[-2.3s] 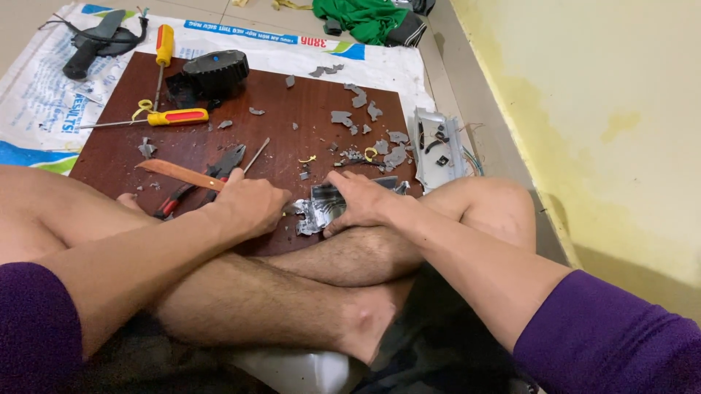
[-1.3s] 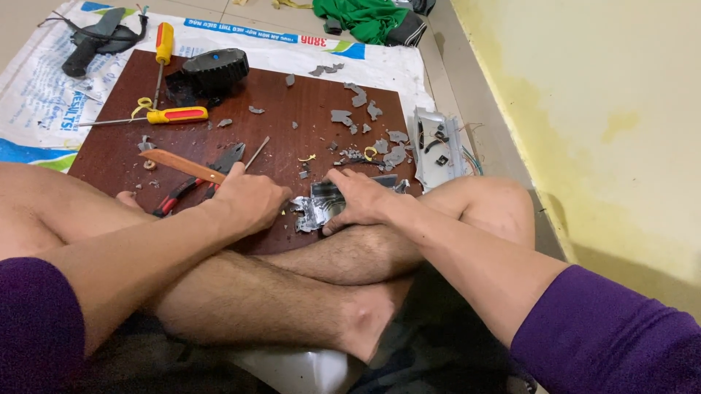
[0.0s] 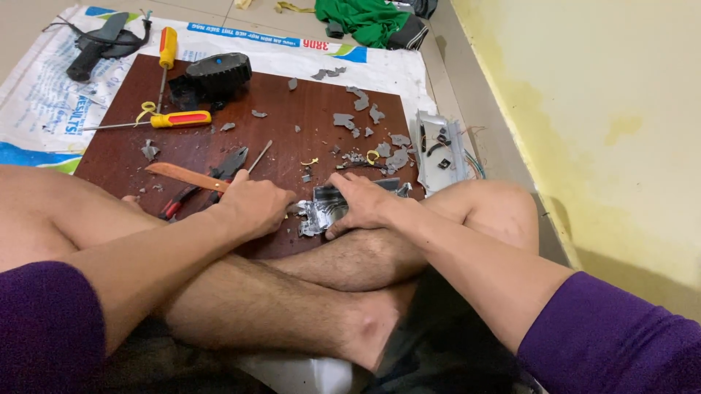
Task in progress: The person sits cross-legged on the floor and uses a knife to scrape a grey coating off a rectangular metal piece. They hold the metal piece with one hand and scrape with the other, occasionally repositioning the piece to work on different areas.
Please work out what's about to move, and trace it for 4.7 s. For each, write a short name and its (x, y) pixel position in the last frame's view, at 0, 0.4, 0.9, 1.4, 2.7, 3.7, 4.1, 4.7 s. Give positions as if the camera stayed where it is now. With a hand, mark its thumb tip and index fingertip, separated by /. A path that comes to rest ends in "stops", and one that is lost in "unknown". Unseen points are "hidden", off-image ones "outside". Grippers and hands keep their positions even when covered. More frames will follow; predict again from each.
knife with wooden handle: (211, 184) (212, 184) (211, 183) (207, 183) (210, 196) (207, 198) (205, 205) (201, 191)

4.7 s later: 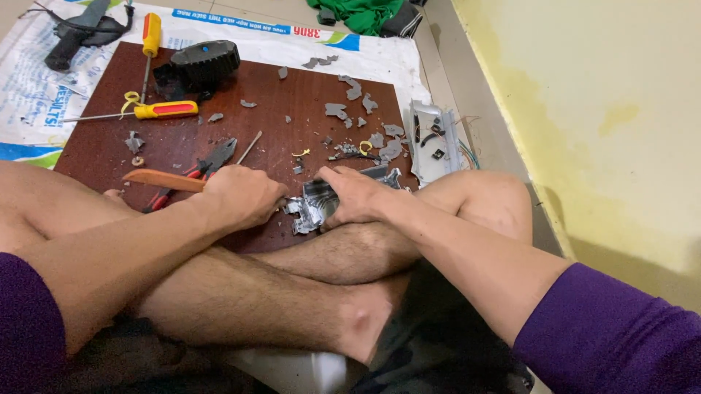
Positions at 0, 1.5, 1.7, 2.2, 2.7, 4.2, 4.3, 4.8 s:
knife with wooden handle: (195, 185) (216, 202) (218, 191) (219, 206) (218, 196) (214, 196) (207, 196) (208, 195)
left hand: (276, 203)/(268, 199) (287, 188)/(280, 189) (281, 188)/(278, 192) (292, 182)/(274, 185) (294, 186)/(285, 191) (274, 190)/(274, 197) (266, 185)/(265, 194) (267, 189)/(269, 194)
right hand: (321, 233)/(316, 183) (312, 217)/(333, 179) (312, 218)/(332, 179) (310, 220)/(332, 178) (308, 220)/(331, 179) (309, 222)/(325, 177) stops

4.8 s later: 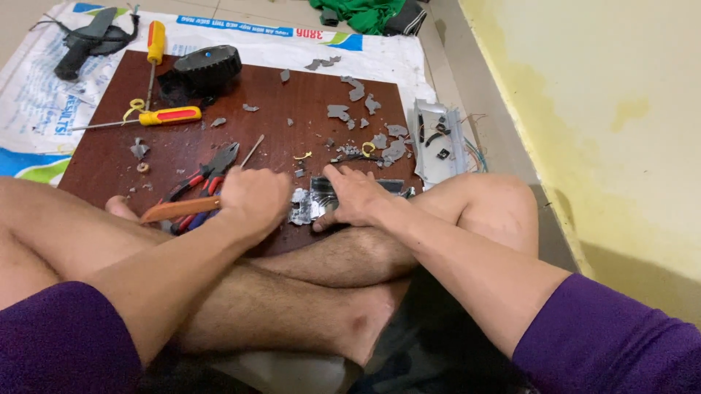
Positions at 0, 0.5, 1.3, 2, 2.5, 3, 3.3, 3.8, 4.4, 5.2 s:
knife with wooden handle: (209, 204) (181, 206) (185, 208) (191, 195) (196, 180) (195, 183) (188, 182) (190, 184) (204, 172) (202, 161)
rectangular metal piece: (333, 198) (325, 199) (313, 211) (330, 198) stops
left hand: (268, 198)/(270, 202) (247, 196)/(243, 202) (260, 199)/(270, 197) (263, 202)/(264, 206) (268, 204)/(266, 209) (270, 205)/(262, 212) (268, 208)/(257, 211) (268, 209)/(257, 211) (270, 212)/(260, 212) (263, 193)/(256, 200)
right hand: (313, 232)/(325, 184) (309, 235)/(317, 185) (293, 231)/(307, 207) (311, 222)/(329, 179) (316, 236)/(322, 182) (316, 236)/(321, 182) (313, 236)/(321, 181) stops

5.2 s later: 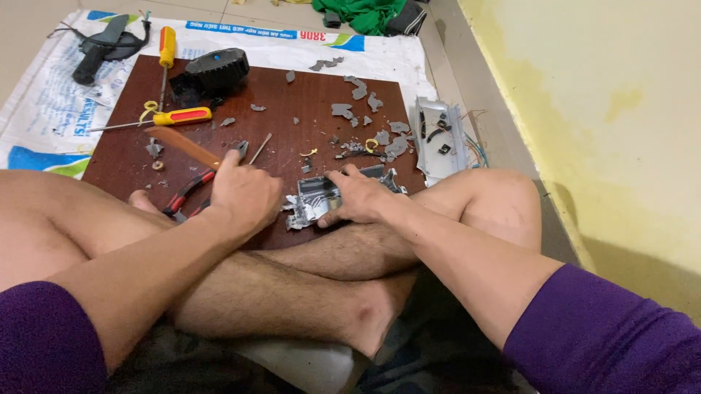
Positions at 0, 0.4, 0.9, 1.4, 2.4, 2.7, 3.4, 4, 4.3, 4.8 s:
knife with wooden handle: (210, 162) (213, 165) (206, 166) (208, 168) (191, 185) (194, 189) (199, 188) (190, 184) (194, 195) (206, 198)
left hand: (269, 191)/(262, 198) (276, 198)/(269, 200) (272, 195)/(264, 199) (279, 202)/(272, 200) (271, 199)/(265, 199) (273, 199)/(268, 199) (276, 200)/(273, 198) (267, 196)/(264, 194) (271, 195)/(258, 201) (274, 186)/(262, 194)
right hand: (317, 226)/(327, 176) (318, 226)/(327, 176) (316, 227)/(325, 176) (317, 226)/(326, 176) (316, 226)/(324, 174) (316, 225)/(324, 174) (314, 225)/(323, 176) (316, 223)/(325, 174) (312, 215)/(332, 175) (307, 213)/(339, 179)

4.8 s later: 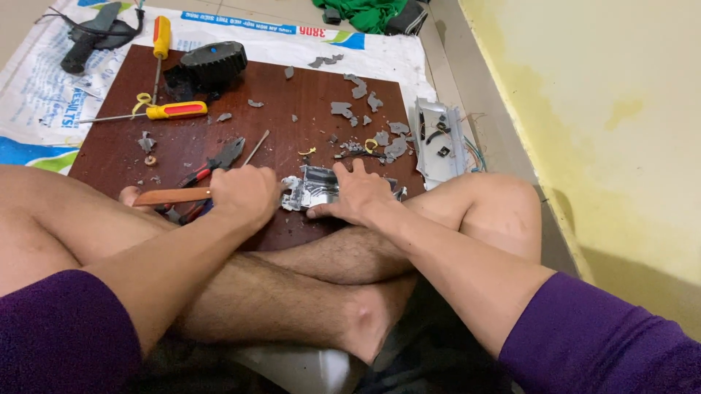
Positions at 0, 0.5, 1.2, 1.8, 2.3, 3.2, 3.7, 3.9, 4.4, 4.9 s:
knife with wooden handle: (202, 194) (206, 192) (203, 191) (193, 186) (187, 189) (205, 162) (215, 164) (213, 163) (212, 169) (211, 163)
left hand: (272, 184)/(259, 191) (265, 185)/(260, 192) (269, 192)/(265, 199) (253, 186)/(249, 193) (249, 186)/(246, 192) (276, 196)/(264, 198) (285, 196)/(274, 194) (276, 190)/(271, 194) (280, 197)/(272, 203) (270, 195)/(268, 200)

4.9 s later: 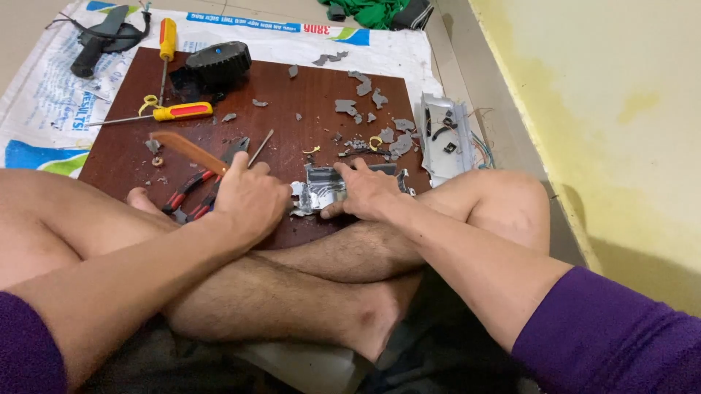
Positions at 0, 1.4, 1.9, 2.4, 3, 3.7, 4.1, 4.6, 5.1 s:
knife with wooden handle: (216, 165) (219, 205) (217, 204) (217, 209) (223, 213) (220, 211) (224, 212) (197, 170) (208, 176)
left hand: (275, 196)/(273, 201) (274, 189)/(274, 189) (271, 191)/(271, 190) (270, 189)/(270, 193) (278, 184)/(276, 196) (274, 184)/(273, 193) (282, 185)/(277, 198) (265, 187)/(261, 192) (278, 206)/(273, 207)
right hand: (319, 212)/(337, 167) (308, 199)/(355, 179) (312, 196)/(355, 177) (309, 197)/(354, 176) (309, 198)/(354, 177) (308, 197)/(353, 176) (308, 200)/(353, 177) (315, 220)/(329, 170) (308, 222)/(318, 173)

